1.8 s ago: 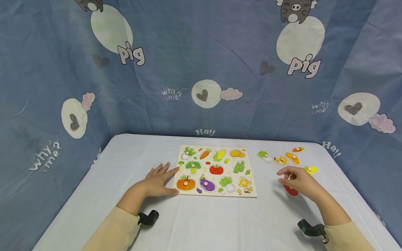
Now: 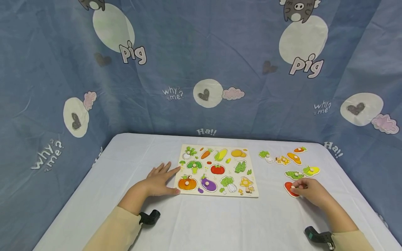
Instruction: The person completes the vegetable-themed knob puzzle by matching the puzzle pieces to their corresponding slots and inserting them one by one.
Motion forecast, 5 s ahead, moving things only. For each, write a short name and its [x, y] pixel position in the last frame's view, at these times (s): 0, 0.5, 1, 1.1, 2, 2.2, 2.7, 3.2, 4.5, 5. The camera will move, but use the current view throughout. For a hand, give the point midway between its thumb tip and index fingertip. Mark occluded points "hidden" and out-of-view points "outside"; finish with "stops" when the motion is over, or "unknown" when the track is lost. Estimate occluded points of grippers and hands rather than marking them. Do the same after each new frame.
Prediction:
red tomato puzzle piece: [293, 188] [292, 187] [282, 179] [280, 178] [243, 168] [233, 166] [220, 169] stops
right hand: [285, 188] [286, 186] [275, 178] [273, 177] [237, 166] [227, 166] [214, 167] [211, 169] [224, 162] [244, 158]

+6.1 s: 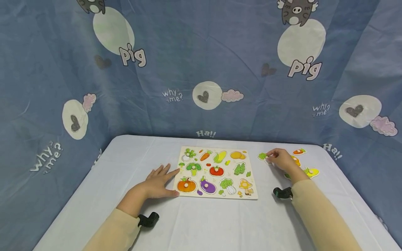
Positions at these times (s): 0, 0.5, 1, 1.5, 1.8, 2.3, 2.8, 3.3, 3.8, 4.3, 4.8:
green and white cabbage puzzle piece: [265, 158] [265, 158] [265, 159] [262, 162] [258, 166] [247, 177] [236, 184] [228, 185] stops
right hand: [260, 157] [260, 159] [260, 160] [256, 164] [252, 167] [242, 177] [232, 184] [224, 186] [222, 186] [225, 183] [243, 172]

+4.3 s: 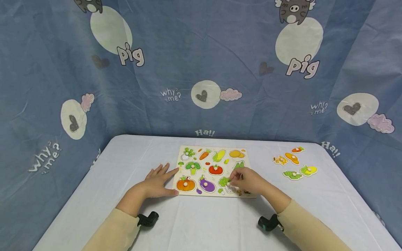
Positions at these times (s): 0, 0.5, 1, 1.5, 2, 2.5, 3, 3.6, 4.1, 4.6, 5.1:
orange mushroom puzzle piece: [280, 160] [280, 160] [280, 160] [280, 160] [279, 160] [278, 160] [279, 160] [277, 161] [266, 165] [252, 176] [246, 185]
right hand: [224, 182] [241, 171] [261, 160] [272, 158] [274, 159] [274, 160] [275, 161] [271, 161] [259, 163] [246, 174] [240, 183]

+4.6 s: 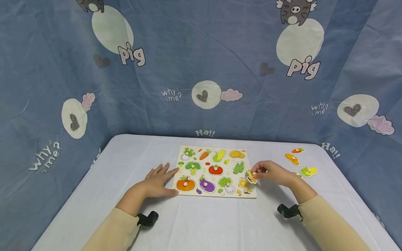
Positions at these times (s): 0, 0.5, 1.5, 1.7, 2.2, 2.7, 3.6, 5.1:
orange mushroom puzzle piece: [252, 176] [245, 185] stops
right hand: [246, 174] [240, 183] [237, 185] [237, 185] [240, 183] [253, 175] [285, 171] [287, 175]

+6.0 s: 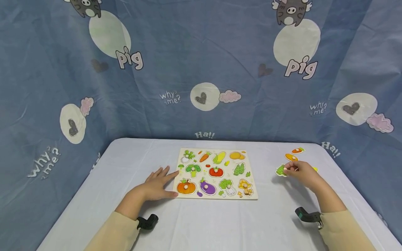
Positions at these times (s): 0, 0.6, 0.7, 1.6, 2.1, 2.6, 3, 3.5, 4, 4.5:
green pea pod puzzle piece: [283, 170] [263, 168] [259, 169] [239, 170] stops
right hand: [277, 170] [257, 168] [253, 168] [234, 168] [233, 169] [234, 167] [246, 162] [267, 157] [280, 155] [287, 157]

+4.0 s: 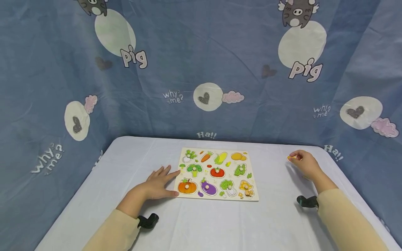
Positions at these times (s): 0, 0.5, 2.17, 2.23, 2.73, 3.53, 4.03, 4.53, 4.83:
orange-yellow potato puzzle piece: [292, 158] [294, 161] [277, 155] [274, 154] [258, 152] [239, 156] stops
right hand: [282, 157] [289, 159] [271, 155] [269, 154] [253, 152] [234, 155] [232, 156] [232, 155] [238, 151]

